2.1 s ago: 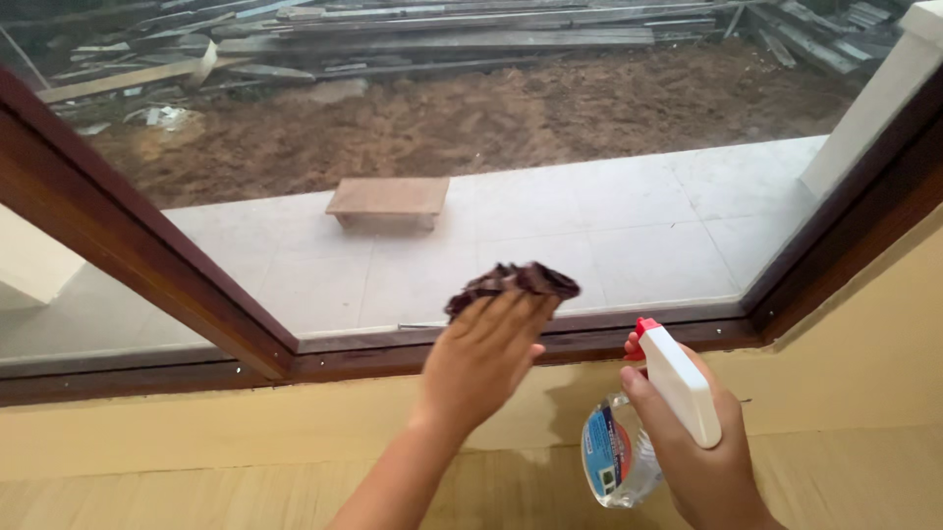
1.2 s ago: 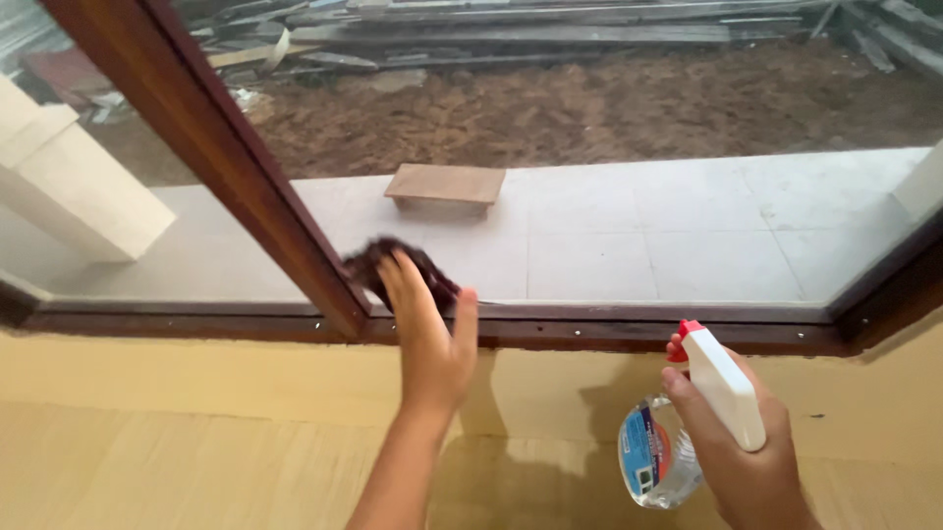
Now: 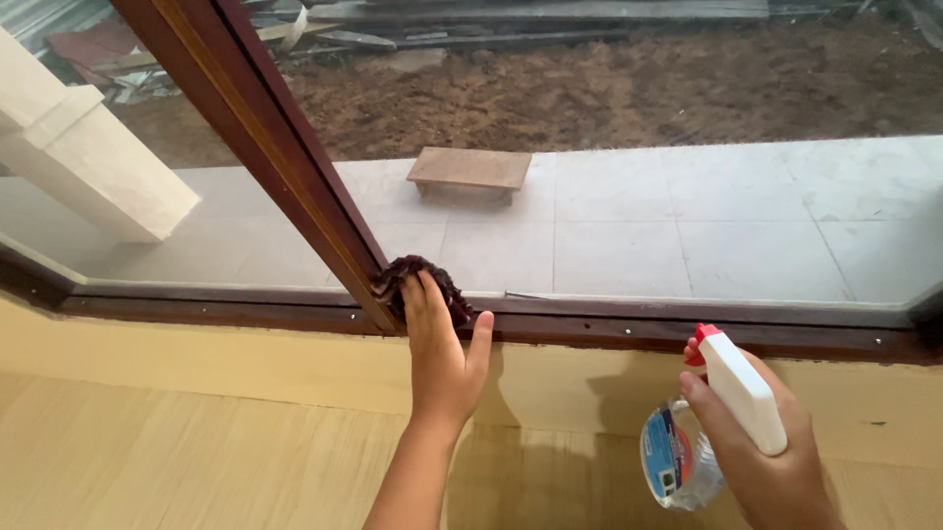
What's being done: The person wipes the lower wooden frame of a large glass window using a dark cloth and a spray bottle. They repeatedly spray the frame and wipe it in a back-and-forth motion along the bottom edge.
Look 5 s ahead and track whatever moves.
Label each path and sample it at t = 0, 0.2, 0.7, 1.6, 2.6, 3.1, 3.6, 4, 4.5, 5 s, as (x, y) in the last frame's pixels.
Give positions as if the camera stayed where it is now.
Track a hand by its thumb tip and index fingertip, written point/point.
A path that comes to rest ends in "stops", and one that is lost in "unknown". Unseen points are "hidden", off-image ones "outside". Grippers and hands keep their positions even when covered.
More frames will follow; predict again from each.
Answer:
dark maroon plaid cloth: (420, 290) (424, 271) (444, 284) (427, 261) (411, 236) (365, 171) (571, 266) (665, 89) (728, 209) (799, 272)
clear spray bottle with white and red trigger head: (707, 420) (705, 421) (706, 412) (728, 404) (798, 417) (791, 427) (799, 421) (844, 415) (924, 416) outside
left hand: (488, 313)/(421, 269) (502, 295)/(429, 248) (519, 319)/(457, 260) (505, 305)/(444, 243) (506, 272)/(425, 215) (463, 188)/(366, 135) (613, 331)/(611, 268) (726, 221)/(731, 122) (731, 291)/(777, 228) (773, 326)/(846, 286)
right hand: (694, 386)/(693, 355) (691, 386)/(692, 352) (690, 384)/(689, 348) (704, 375)/(701, 343) (781, 385)/(777, 353) (777, 388)/(783, 351) (786, 383)/(789, 349) (828, 372)/(829, 341) (921, 367)/(926, 328) outside

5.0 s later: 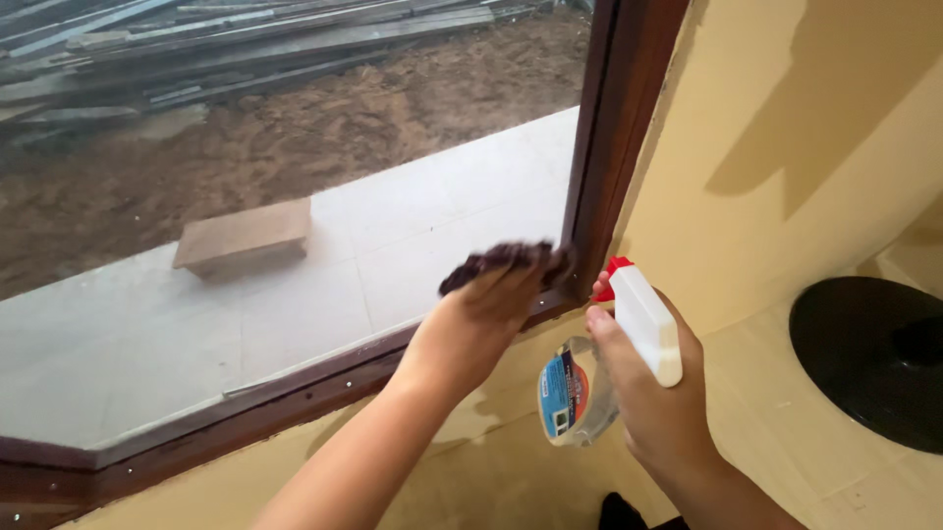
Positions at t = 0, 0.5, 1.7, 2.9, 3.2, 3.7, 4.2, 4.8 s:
dark maroon plaid cloth: (505, 268) (456, 287) (430, 445) (458, 460) (457, 454) (447, 448) (453, 451) (439, 439)
clear spray bottle with white and red trigger head: (609, 355) (623, 343) (545, 385) (528, 423) (533, 412) (546, 410) (559, 406) (546, 411)
left hand: (503, 321)/(539, 270) (455, 340)/(490, 291) (417, 403)/(440, 375) (451, 448)/(464, 411) (440, 471)/(438, 419) (436, 477)/(436, 412) (422, 471)/(414, 408) (382, 407)/(378, 409)
right hand: (600, 316)/(603, 284) (617, 304)/(621, 274) (529, 336)/(525, 306) (481, 430)/(475, 364) (492, 411)/(490, 350) (509, 411)/(504, 358) (515, 402)/(515, 348) (506, 397)/(508, 342)

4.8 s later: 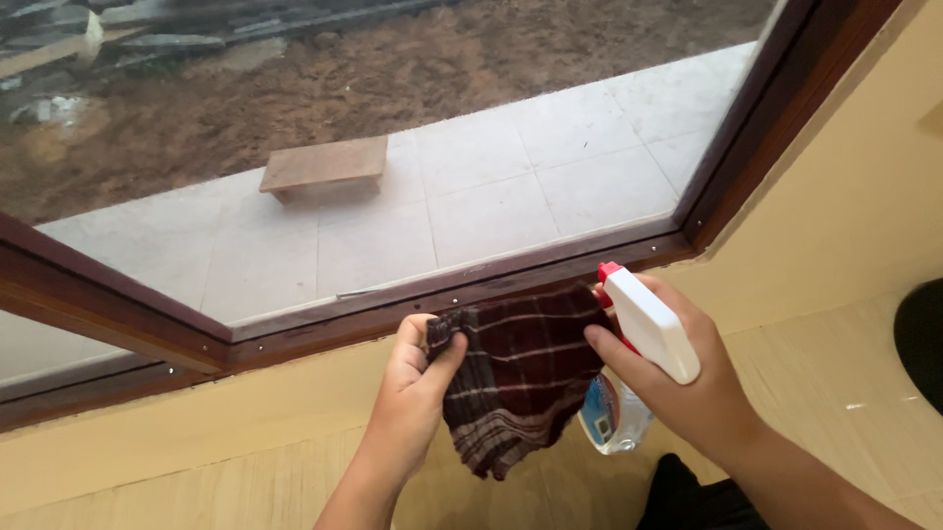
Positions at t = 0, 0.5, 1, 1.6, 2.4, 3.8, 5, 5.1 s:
dark maroon plaid cloth: (516, 372) (523, 385) (590, 351) (539, 365) (647, 382) (623, 434) (694, 323) (735, 295)
clear spray bottle with white and red trigger head: (635, 358) (582, 404) (579, 390) (485, 390) (497, 407) (498, 411) (492, 368) (481, 374)
left hand: (458, 336)/(453, 338) (540, 390)/(544, 365) (613, 460)/(601, 392) (490, 356)/(480, 339) (507, 369)/(507, 342) (527, 395)/(501, 365) (535, 351)/(516, 314) (524, 359)/(508, 324)
right hand: (594, 338)/(599, 285) (549, 405)/(536, 358) (540, 403)/(528, 358) (550, 406)/(525, 355) (701, 311)/(687, 315) (644, 442)/(604, 390) (748, 275)/(705, 290) (813, 246)/(758, 247)

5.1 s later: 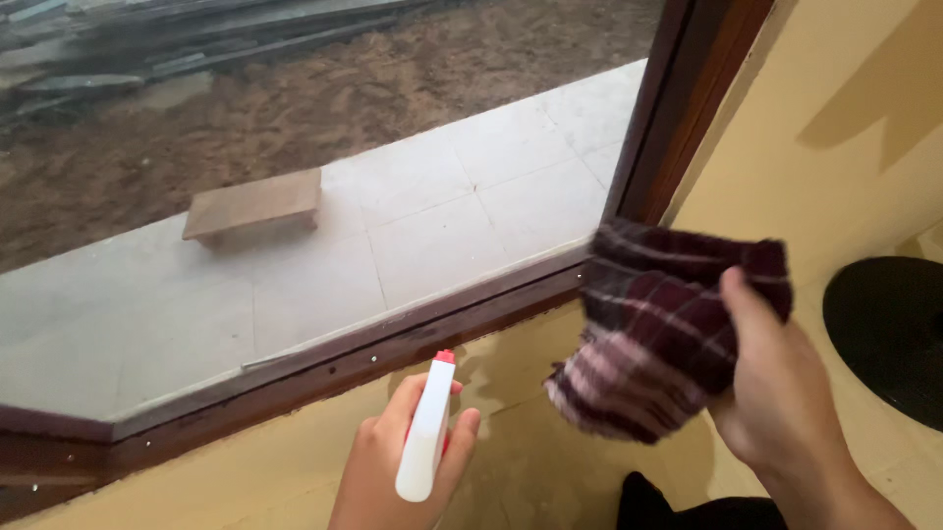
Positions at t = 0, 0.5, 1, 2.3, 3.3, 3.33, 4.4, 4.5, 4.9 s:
dark maroon plaid cloth: (670, 327) (496, 208) (475, 237) (581, 223) (509, 300) (520, 294) (561, 283) (560, 279) (545, 253)
clear spray bottle with white and red trigger head: (426, 437) (382, 474) (356, 485) (316, 476) (354, 466) (354, 467) (357, 470) stops
left hand: (469, 416)/(452, 378) (431, 448)/(412, 409) (404, 453)/(388, 412) (371, 440)/(352, 407) (405, 438)/(387, 400) (404, 439)/(387, 401) (403, 439)/(387, 397) (403, 440)/(387, 398) (409, 448)/(393, 405)
right hand: (733, 276)/(687, 275) (489, 266)/(484, 205) (444, 305)/(416, 250) (513, 276)/(542, 214) (460, 324)/(524, 259) (472, 312)/(540, 249) (512, 275)/(605, 233) (511, 275)/(602, 229) (465, 302)/(481, 245)

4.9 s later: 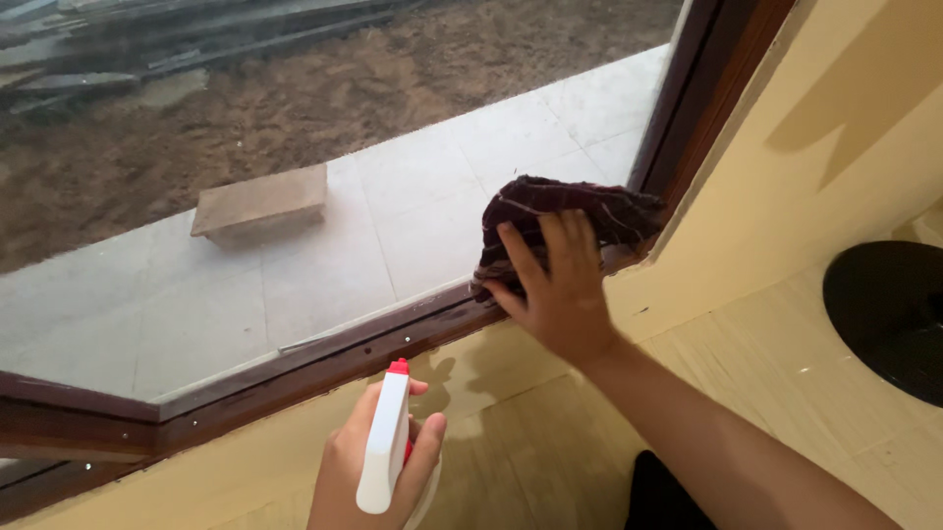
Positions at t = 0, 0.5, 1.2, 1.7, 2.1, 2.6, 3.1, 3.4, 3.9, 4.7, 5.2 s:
dark maroon plaid cloth: (566, 228) (563, 247) (560, 258) (516, 294) (583, 263) (551, 281) (564, 279) (608, 240) (540, 288) (631, 205) (598, 198)
clear spray bottle with white and red trigger head: (392, 448) (388, 448) (388, 447) (371, 444) (365, 444) (365, 439) (381, 435) (378, 434) (383, 433) (376, 445) (375, 440)
left hand: (436, 422)/(418, 380) (437, 422)/(419, 379) (436, 420)/(418, 377) (419, 413)/(398, 372) (414, 416)/(393, 378) (411, 414)/(390, 379) (427, 407)/(408, 374) (425, 410)/(407, 374) stops
right hand: (484, 280)/(504, 221) (497, 271)/(572, 209) (545, 239)/(588, 210) (529, 263)/(531, 253) (591, 234)/(612, 214) (559, 262)/(558, 243) (538, 292)/(543, 253) (561, 253)/(580, 214) (508, 302)/(513, 272) (598, 201)/(626, 175) (532, 212)/(558, 184)

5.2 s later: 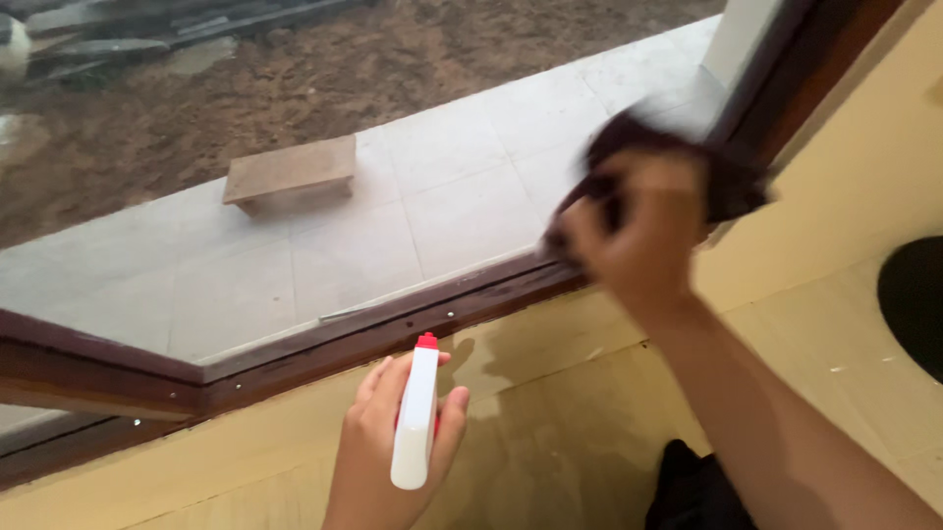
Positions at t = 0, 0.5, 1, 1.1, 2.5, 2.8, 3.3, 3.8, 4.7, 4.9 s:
dark maroon plaid cloth: (656, 180) (510, 252) (462, 257) (465, 287) (176, 371) (291, 375) (274, 380) (419, 340) (591, 272) (671, 229)
clear spray bottle with white and red trigger head: (415, 420) (390, 416) (331, 452) (312, 457) outside outside outside (218, 507) (418, 404) (411, 404)
left hand: (460, 394)/(442, 357) (433, 391)/(411, 357) (377, 421)/(349, 387) (356, 425)/(329, 391) (126, 501)/(110, 472) (152, 496)/(138, 465) (172, 487)/(160, 458) (252, 453)/(240, 424) (462, 376)/(445, 343) (459, 382)/(445, 346)
right hand: (582, 194)/(613, 165) (482, 289)/(472, 268) (435, 301)/(416, 268) (433, 318)/(419, 294) (148, 397)/(125, 376) (277, 381)/(264, 360) (237, 395)/(226, 373) (414, 327)/(419, 311) (550, 263)/(600, 227) (624, 237)/(691, 188)

